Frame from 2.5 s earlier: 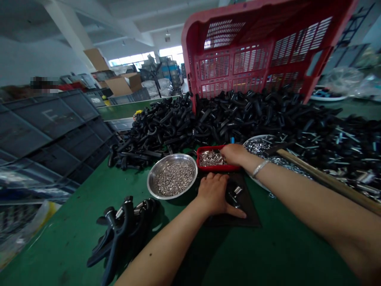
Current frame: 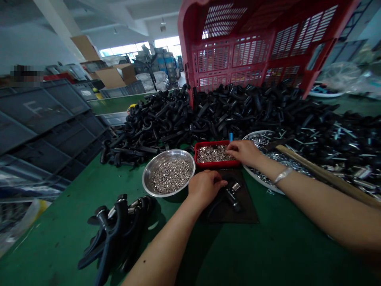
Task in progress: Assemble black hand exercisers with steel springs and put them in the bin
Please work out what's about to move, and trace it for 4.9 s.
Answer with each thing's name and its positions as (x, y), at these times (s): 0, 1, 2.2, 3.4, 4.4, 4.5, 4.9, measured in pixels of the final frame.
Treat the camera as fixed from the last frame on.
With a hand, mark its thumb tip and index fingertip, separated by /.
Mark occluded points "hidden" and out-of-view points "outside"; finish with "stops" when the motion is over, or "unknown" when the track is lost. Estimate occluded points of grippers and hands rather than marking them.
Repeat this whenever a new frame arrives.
black hand exerciser with steel spring: (229, 196) (232, 192) (233, 192) (232, 193) (231, 196) (232, 196) (227, 186)
wooden-handled hammer: (314, 170) (314, 170) (314, 170) (327, 177) (316, 167) (319, 167) (319, 173)
left hand: (226, 182)/(220, 180) (241, 213)/(226, 186) (240, 212)/(226, 186) (247, 217)/(231, 173) (240, 215)/(225, 187) (239, 215)/(226, 188) (230, 167)/(229, 186)
right hand: (228, 152)/(228, 152) (258, 196)/(252, 191) (244, 181)/(239, 183) (320, 179)/(318, 175) (328, 178)/(316, 166) (315, 176)/(304, 167) (244, 183)/(237, 180)

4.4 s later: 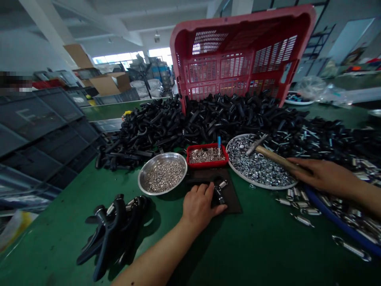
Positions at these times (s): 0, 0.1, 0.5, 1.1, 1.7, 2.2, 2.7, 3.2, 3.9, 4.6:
black hand exerciser with steel spring: (218, 191) (219, 191) (214, 181) (212, 184) (209, 184) (210, 184) (209, 183) (209, 185) (206, 192) (206, 192)
small blue-handled tool: (219, 142) (219, 142) (219, 142) (219, 142) (227, 140) (230, 162) (234, 164) (227, 165) (220, 141) (212, 142)
left hand: (225, 206)/(213, 184) (224, 206)/(213, 184) (214, 164)/(215, 181) (208, 176)/(205, 169) (207, 176)/(204, 168) (207, 176)/(204, 169) (208, 176)/(204, 169) (207, 177)/(204, 170) (177, 177)/(177, 176) (176, 176)/(174, 176)
right hand: (293, 170)/(285, 161) (283, 169)/(275, 163) (227, 178)/(221, 176) (220, 149)/(223, 147) (221, 144)/(222, 141) (217, 171)/(222, 163) (219, 170)/(227, 165) (216, 171)/(223, 166) (217, 148)/(222, 147) (174, 171)/(176, 168)

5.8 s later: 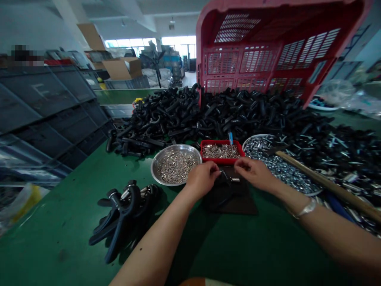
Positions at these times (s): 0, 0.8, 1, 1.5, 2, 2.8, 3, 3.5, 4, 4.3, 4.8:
left hand: (216, 171)/(215, 171) (224, 177)/(222, 176) (225, 177)/(222, 177) (232, 171)/(230, 177) (234, 172)/(234, 177) (222, 177)/(221, 177) stops
right hand: (234, 167)/(233, 168) (246, 178)/(243, 179) (246, 180)/(241, 179) (237, 175)/(231, 171) (238, 173)/(235, 173) (236, 182)/(229, 180) (231, 183)/(225, 177) (232, 185)/(225, 181) (232, 185)/(227, 180) (233, 187)/(226, 182) (238, 198)/(224, 185)

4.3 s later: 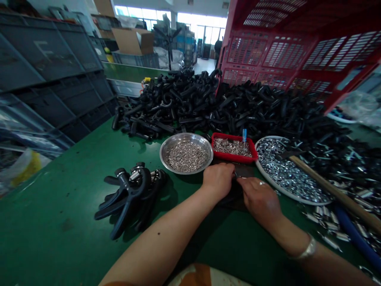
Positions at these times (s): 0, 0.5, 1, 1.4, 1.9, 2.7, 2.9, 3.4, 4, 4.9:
black hand exerciser with steel spring: (236, 184) (236, 186) (241, 186) (242, 186) (242, 186) (242, 186) (245, 186) (246, 185) (240, 181) (238, 179)
wooden-handled hammer: (326, 183) (326, 183) (326, 183) (326, 183) (326, 183) (326, 183) (326, 183) (328, 183) (306, 211) (326, 192)
left hand: (233, 174)/(231, 173) (233, 175)/(233, 174) (240, 179)/(241, 178) (240, 177)/(238, 177) (241, 180)/(239, 180) (239, 180)/(240, 179) (241, 182)/(244, 179) (247, 205)/(247, 185) (234, 193)/(240, 178) (235, 194)/(235, 171)
right hand: (245, 186)/(237, 180) (249, 197)/(236, 182) (253, 201)/(246, 186) (255, 200)/(246, 186) (255, 200)/(246, 187) (254, 201)/(244, 187) (280, 193)/(274, 177) (339, 201)/(348, 197) (331, 240)/(320, 211) (341, 234)/(351, 204)

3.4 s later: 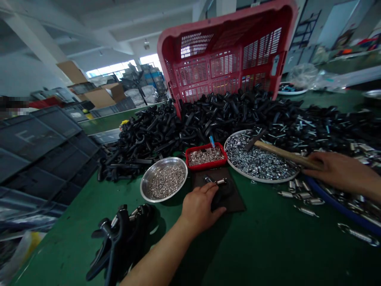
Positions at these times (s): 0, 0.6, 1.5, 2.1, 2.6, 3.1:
black hand exerciser with steel spring: (217, 188) (212, 186) (209, 185) (209, 186) (208, 198) (103, 242)
wooden-handled hammer: (289, 156) (265, 192) (266, 171) (252, 188) hidden hidden
left hand: (221, 207)/(218, 187) (210, 199)/(212, 182) (210, 200)/(205, 178) (209, 199)/(201, 180) (209, 215)/(201, 188) (105, 245)/(100, 231)
right hand: (300, 169)/(307, 162) (289, 211)/(270, 189) (288, 203)/(277, 177) (278, 215)/(258, 191) unknown

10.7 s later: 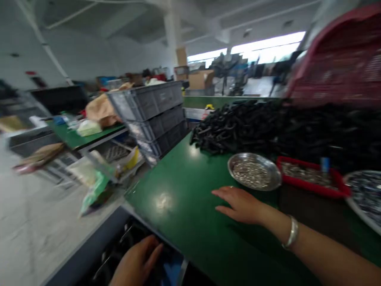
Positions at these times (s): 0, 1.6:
left hand: (181, 232)/(178, 237) (340, 244)/(336, 245)
right hand: (220, 207)/(213, 192) (350, 151)/(356, 145)

